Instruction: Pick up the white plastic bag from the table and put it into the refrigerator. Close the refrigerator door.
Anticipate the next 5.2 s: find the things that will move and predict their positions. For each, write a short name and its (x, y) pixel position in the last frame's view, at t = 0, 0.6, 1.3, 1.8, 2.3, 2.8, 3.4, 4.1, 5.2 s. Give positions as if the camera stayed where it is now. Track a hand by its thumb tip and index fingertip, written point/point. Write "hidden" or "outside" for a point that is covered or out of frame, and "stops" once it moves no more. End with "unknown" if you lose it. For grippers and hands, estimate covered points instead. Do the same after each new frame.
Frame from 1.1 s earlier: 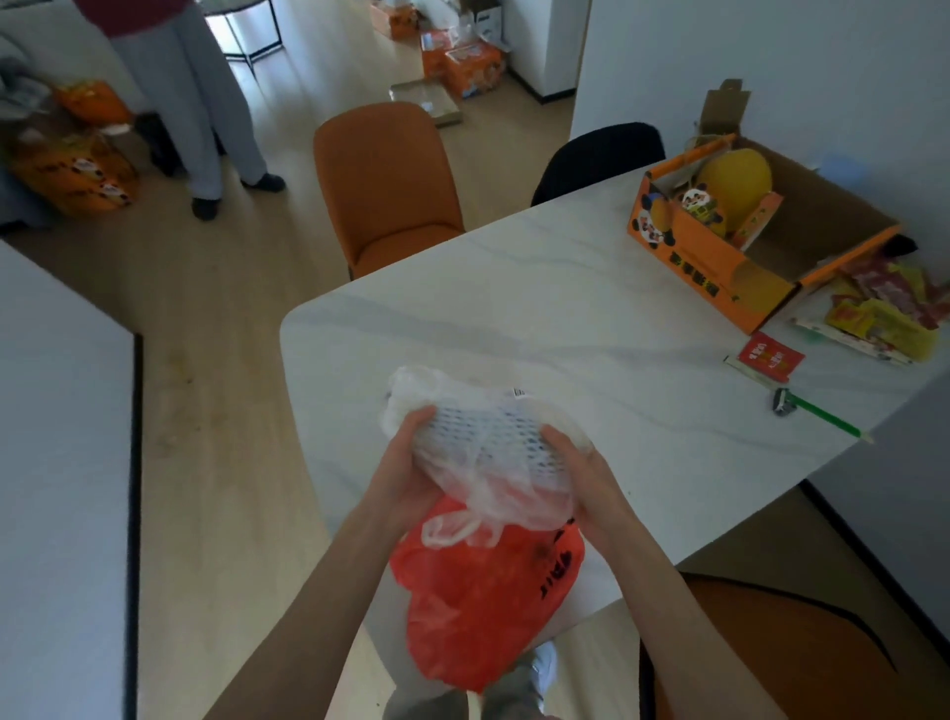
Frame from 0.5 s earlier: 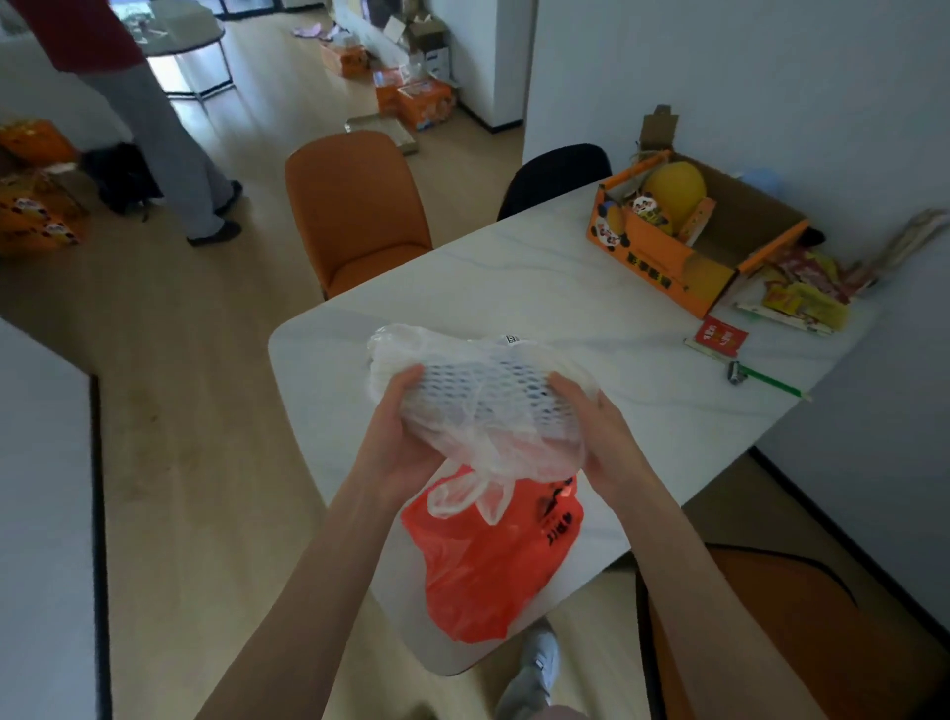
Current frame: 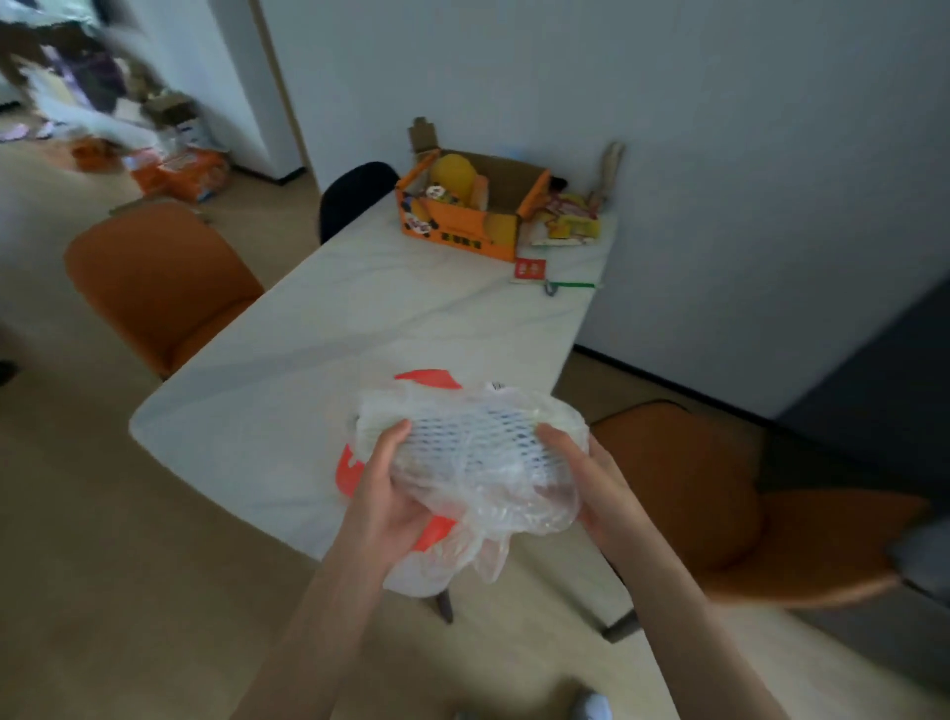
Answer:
white plastic bag with netted produce: (472, 463) outside outside outside outside outside outside outside outside
left hand: (414, 420)/(451, 414) outside outside outside outside outside outside outside outside
right hand: (538, 433)/(536, 422) outside outside outside outside outside outside outside outside

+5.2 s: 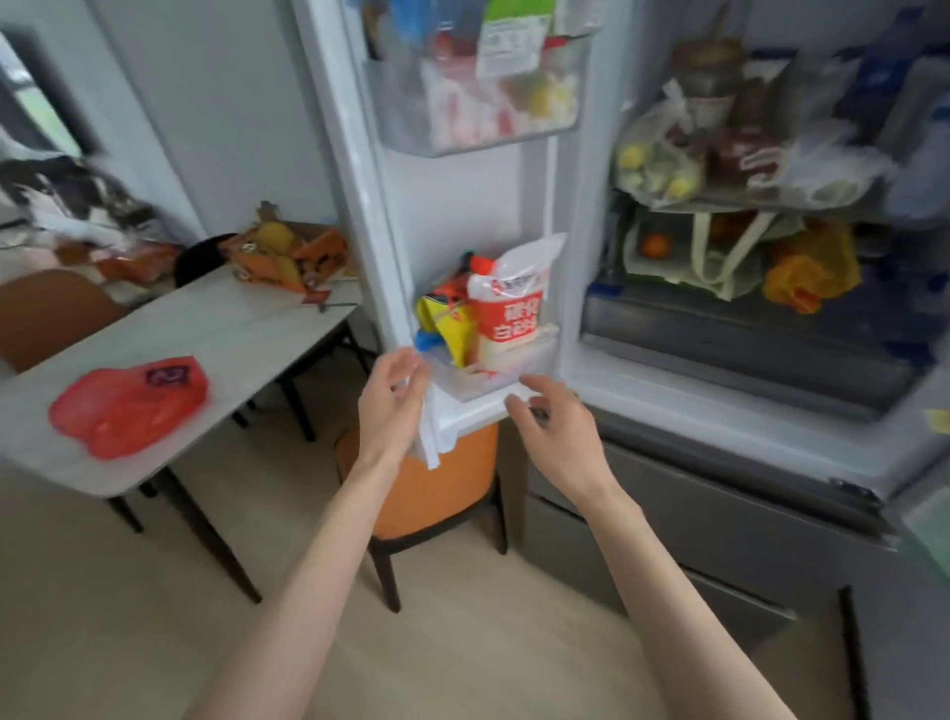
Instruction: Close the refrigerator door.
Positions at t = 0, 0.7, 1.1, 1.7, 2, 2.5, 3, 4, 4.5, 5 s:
plain gray refrigerator door: (453, 200) (439, 205) (628, 199) (653, 165) (645, 154) (646, 170) (643, 159) stops
left hand: (424, 365)/(418, 353) (361, 242)/(364, 246) (499, 327)/(494, 324) (714, 271)/(708, 267) (720, 269)/(717, 254) (771, 302)/(759, 277) (755, 343)/(756, 323) (821, 345)/(818, 300) (921, 315)/(934, 269) (829, 273)/(862, 211)
right hand: (510, 395)/(521, 374) (405, 306)/(412, 328) (469, 313)/(470, 293) (741, 347)/(747, 320) (725, 337)/(725, 311) (929, 489)/outside (893, 473)/outside (845, 427)/(870, 363) (809, 395)/(874, 343) (770, 365)/(813, 301)

